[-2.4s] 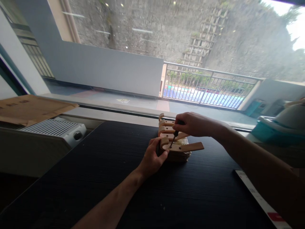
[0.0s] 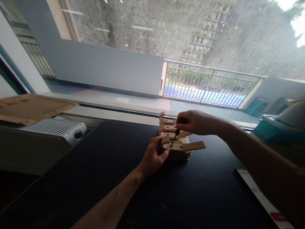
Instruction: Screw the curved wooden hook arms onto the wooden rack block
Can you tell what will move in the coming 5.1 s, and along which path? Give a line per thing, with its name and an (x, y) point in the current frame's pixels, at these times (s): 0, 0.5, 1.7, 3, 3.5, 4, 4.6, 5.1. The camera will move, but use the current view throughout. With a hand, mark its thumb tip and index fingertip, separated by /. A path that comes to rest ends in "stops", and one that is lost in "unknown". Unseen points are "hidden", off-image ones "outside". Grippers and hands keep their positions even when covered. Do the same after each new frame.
small black-handled screwdriver: (177, 132) (178, 134) (183, 153) (179, 136) (176, 133) stops
right hand: (176, 127)/(178, 129) (181, 134)/(182, 136) (183, 156)/(188, 163) (180, 135)/(178, 138) (180, 134)/(175, 136) (175, 131)/(175, 129) (175, 129)/(175, 129) (173, 128)/(177, 130)

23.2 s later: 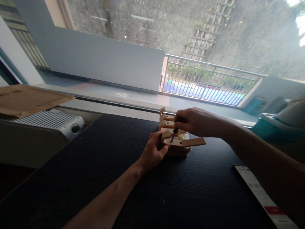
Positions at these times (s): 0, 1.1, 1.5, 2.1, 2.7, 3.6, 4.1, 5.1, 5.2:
right hand: (172, 124)/(176, 127) (179, 129)/(178, 129) (176, 126)/(181, 130) (177, 127)/(179, 130) (178, 128)/(179, 132) (176, 124)/(179, 126) (180, 136)/(179, 139) (173, 133)/(175, 136) (172, 132)/(176, 136)

